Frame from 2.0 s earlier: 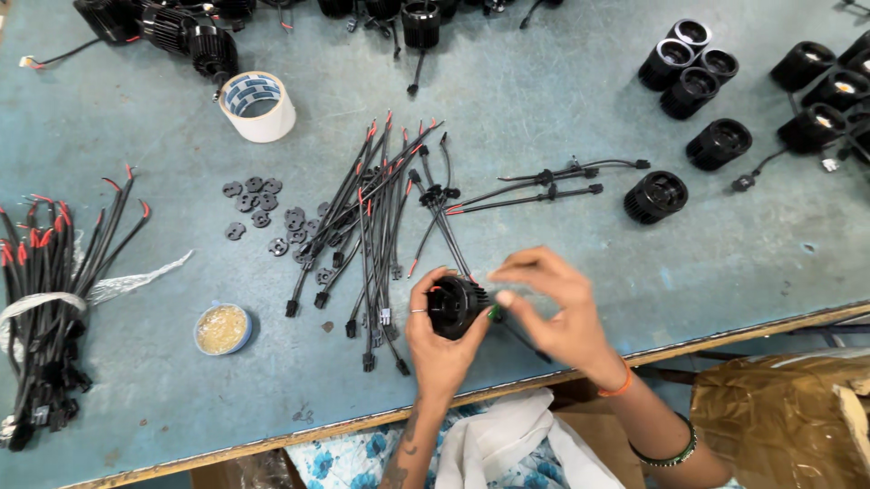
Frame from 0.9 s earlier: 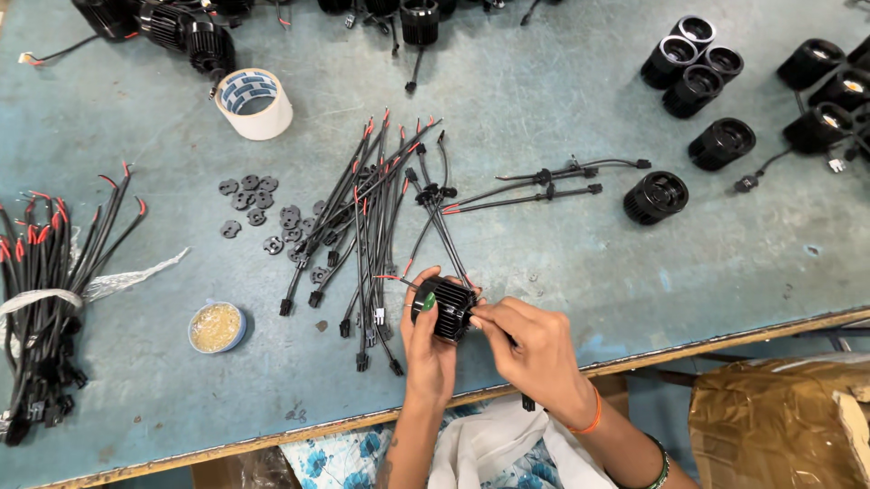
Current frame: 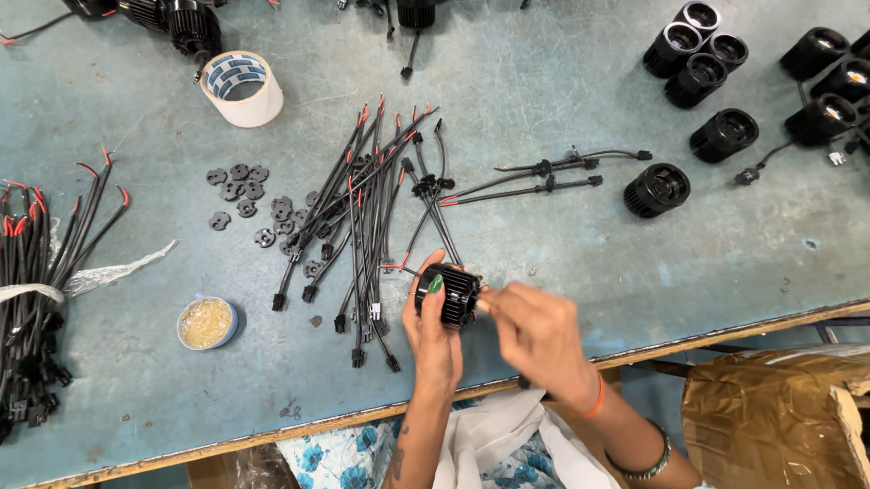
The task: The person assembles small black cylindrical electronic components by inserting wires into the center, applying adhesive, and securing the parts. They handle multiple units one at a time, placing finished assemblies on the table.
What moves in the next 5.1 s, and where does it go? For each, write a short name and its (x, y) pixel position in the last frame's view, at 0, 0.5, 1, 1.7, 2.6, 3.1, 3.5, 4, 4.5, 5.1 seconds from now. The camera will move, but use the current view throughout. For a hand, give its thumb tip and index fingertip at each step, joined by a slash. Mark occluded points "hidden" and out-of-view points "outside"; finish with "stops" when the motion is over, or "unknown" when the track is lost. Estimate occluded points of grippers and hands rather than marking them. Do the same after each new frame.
black finned cylindrical housing: (447, 295) (447, 295) (448, 297) (441, 310) (485, 325) (542, 343) (499, 262) (492, 118) (496, 133) (496, 133)
black wire with red tip and connector: (483, 303) (481, 309) (483, 299) (479, 314) (489, 322) (557, 320) (538, 277) (485, 80) (505, 98) (505, 98)
black wire with red tip and connector: (525, 190) (525, 190) (525, 190) (525, 190) (525, 190) (525, 190) (525, 190) (525, 190) (558, 223) (590, 287)
left hand: (439, 287)/(439, 253) (440, 290)/(440, 255) (447, 293)/(434, 258) (441, 306)/(426, 271) (517, 335)/(458, 265) (573, 359)/(525, 262) (527, 263)/(496, 223) (527, 129)/(477, 86) (521, 241)/(517, 218) (575, 293)/(562, 286)
right hand: (495, 303)/(487, 300) (498, 310)/(488, 307) (481, 308)/(483, 289) (472, 321)/(475, 308) (496, 329)/(494, 300) (564, 299)/(574, 292) (589, 236)/(592, 213) (584, 214)/(581, 199) (569, 234)/(571, 225) (576, 306)/(574, 276)

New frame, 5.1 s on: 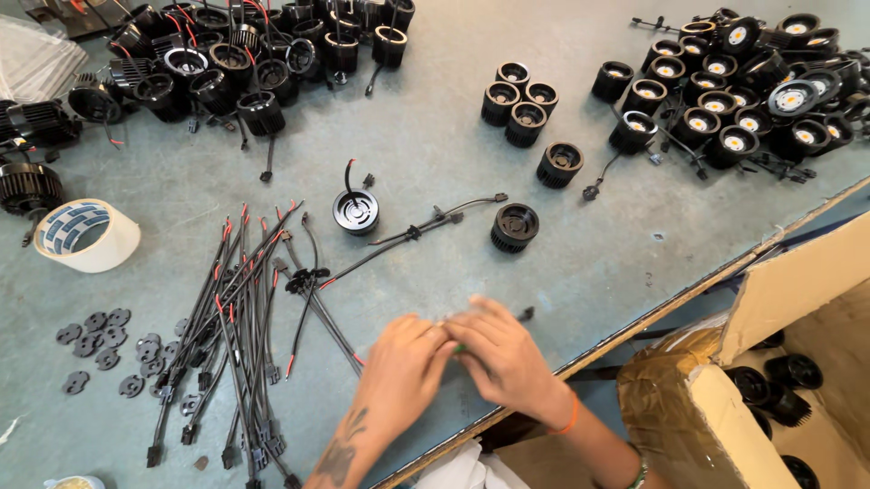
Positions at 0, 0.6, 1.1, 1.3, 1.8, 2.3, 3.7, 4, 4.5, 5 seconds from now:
black finned cylindrical housing: (514, 227) (514, 227) (379, 353) (371, 375) (366, 379) (368, 381) (357, 371) (394, 389) (400, 386) (410, 378)
black wire with red tip and connector: (459, 337) (548, 291) (457, 345) (431, 370) (415, 385) (420, 388) (395, 366) (412, 377) (413, 382) (417, 368)
left hand: (453, 345)/(442, 341) (531, 244)/(525, 202) (347, 342)/(375, 316) (337, 367)/(362, 336) (328, 374)/(353, 341) (340, 380)/(351, 341) (369, 400)/(306, 339) (409, 403)/(344, 358) (425, 413)/(346, 342) (417, 403)/(358, 329)
right hand: (462, 356)/(448, 329) (560, 298)/(559, 282) (441, 357)/(447, 337) (411, 383)/(413, 364) (391, 396)/(389, 381) (386, 400)/(366, 389) (388, 370)/(384, 361) (405, 381)/(391, 368) (409, 383)/(396, 371) (412, 362)/(399, 361)

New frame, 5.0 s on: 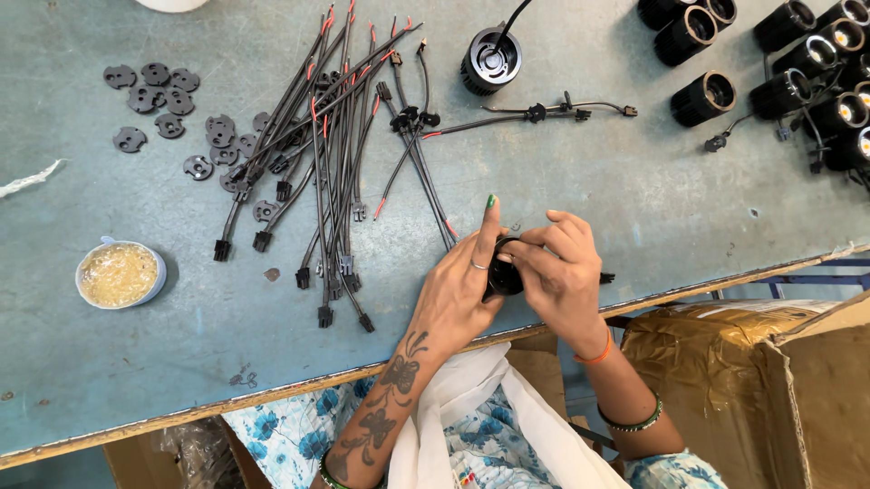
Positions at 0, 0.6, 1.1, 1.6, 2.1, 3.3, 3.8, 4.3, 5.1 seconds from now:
black finned cylindrical housing: (506, 268) (505, 261) (510, 277) (462, 399) (444, 396) (575, 38) (531, 43) stops
black finned cylindrical housing: (703, 99) (703, 99) (703, 99) (703, 99) (703, 99) (703, 99) (693, 102) (558, 211) (433, 241)
black wire with red tip and connector: (514, 261) (532, 273) (531, 253) hidden hidden (595, 6) (545, 91) stops
black wire with red tip and connector: (503, 120) (503, 120) (503, 120) (503, 120) (503, 120) (503, 120) (503, 120) (503, 120) (549, 166)
left hand: (497, 293)/(489, 200) (498, 287)/(467, 191) (516, 299)/(487, 190) (471, 422)/(473, 290) (430, 394)/(442, 313) (451, 253)/(448, 216) (451, 257)/(453, 231) (527, 277)/(509, 213) (400, 231)/(421, 202)
right hand: (515, 254)/(509, 248) (535, 251)/(534, 243) (541, 279)/(560, 230) (485, 389)/(490, 376) (487, 412)/(503, 403) outside (669, 75)/(724, 34) (546, 242)/(565, 179) (529, 175)/(519, 163)

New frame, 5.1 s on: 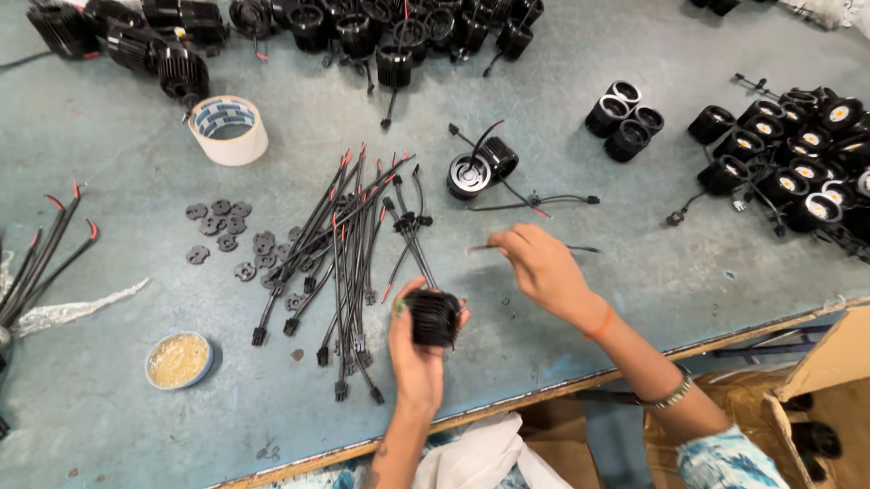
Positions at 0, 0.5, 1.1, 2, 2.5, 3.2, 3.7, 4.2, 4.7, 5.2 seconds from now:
black finned cylindrical housing: (434, 318) (418, 319) (424, 321) (429, 319) (435, 316) (468, 316) (465, 314) (477, 319) (508, 320) (515, 384)
black wire with red tip and connector: (523, 246) (491, 319) (488, 320) (483, 325) (492, 328) (523, 332) (511, 330) (513, 334) (525, 356) (539, 380)
left hand: (402, 308)/(420, 283) (381, 309)/(412, 283) (386, 311)/(414, 285) (410, 314)/(418, 279) (447, 314)/(422, 286) (504, 332)/(439, 273) (499, 337)/(425, 283) (505, 335)/(446, 288) (517, 353)/(495, 273) (532, 416)/(515, 278)
right hand: (507, 254)/(496, 245) (470, 325)/(456, 315) (479, 329)/(456, 314) (472, 329)/(461, 292) (485, 314)/(471, 296) (505, 336)/(497, 319) (501, 336)/(491, 328) (515, 308)/(508, 280) (527, 343)/(516, 325) (537, 388)/(549, 381)

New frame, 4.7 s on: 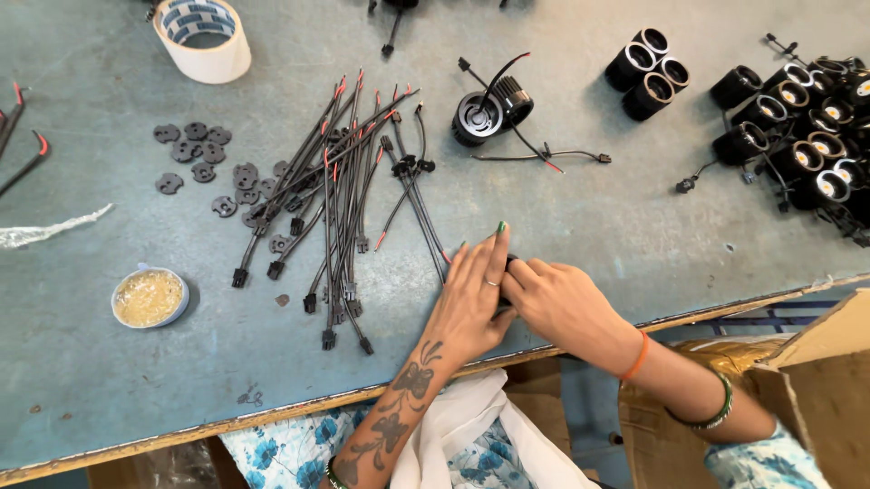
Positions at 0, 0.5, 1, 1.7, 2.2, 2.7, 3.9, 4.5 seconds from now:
black finned cylindrical housing: (506, 280) (517, 345) (489, 367) (474, 363) (473, 360) (455, 346) (475, 349) (468, 356)
black wire with red tip and connector: (524, 318) (538, 343) (504, 366) (484, 371) (478, 379) (471, 352) (487, 348) (476, 359)
left hand: (512, 314)/(500, 229) (527, 379)/(525, 236) (503, 411)/(495, 271) (479, 372)/(468, 321) (475, 357)/(456, 321) (475, 340)/(456, 313) (491, 367)/(461, 346) (475, 370)/(463, 353)
right hand: (523, 304)/(514, 285) (533, 351)/(545, 344) (506, 375)/(524, 364) (504, 376)/(504, 360) (512, 402)/(489, 375) (476, 367)/(480, 343) (501, 352)/(490, 335) (490, 373)/(479, 360)

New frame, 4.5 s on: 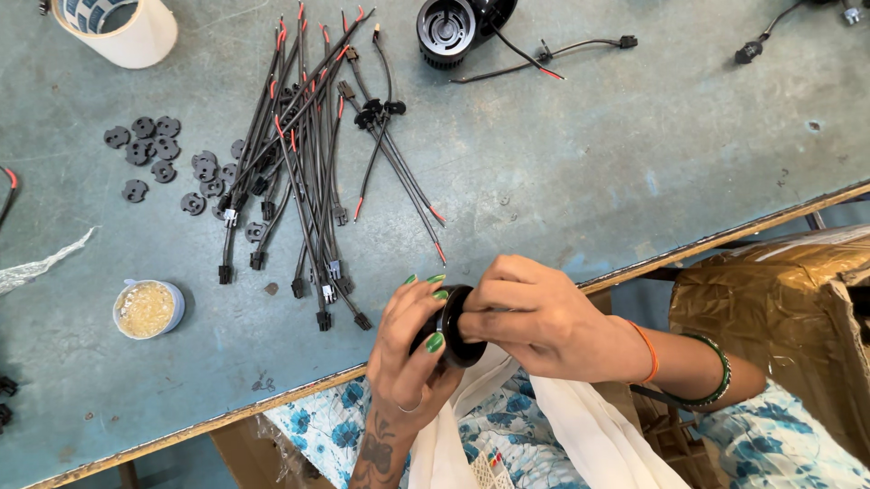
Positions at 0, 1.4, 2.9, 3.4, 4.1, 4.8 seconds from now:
black finned cylindrical housing: (455, 326) (451, 313) (380, 303) (436, 317) (439, 331) (423, 329)
black wire with red tip and connector: (464, 329) (462, 320) (438, 291) (443, 318) (442, 338) hidden
left hand: (471, 334)/(439, 331) (468, 327)/(432, 255) (435, 300)/(361, 286) (451, 318)/(412, 285) (431, 322)/(418, 299) (441, 320)/(432, 303)
right hand: (483, 340)/(464, 331) (476, 329)/(470, 317) (439, 296)/(419, 287) (472, 329)/(441, 314) (480, 350)/(448, 338) (445, 339)/(438, 323)

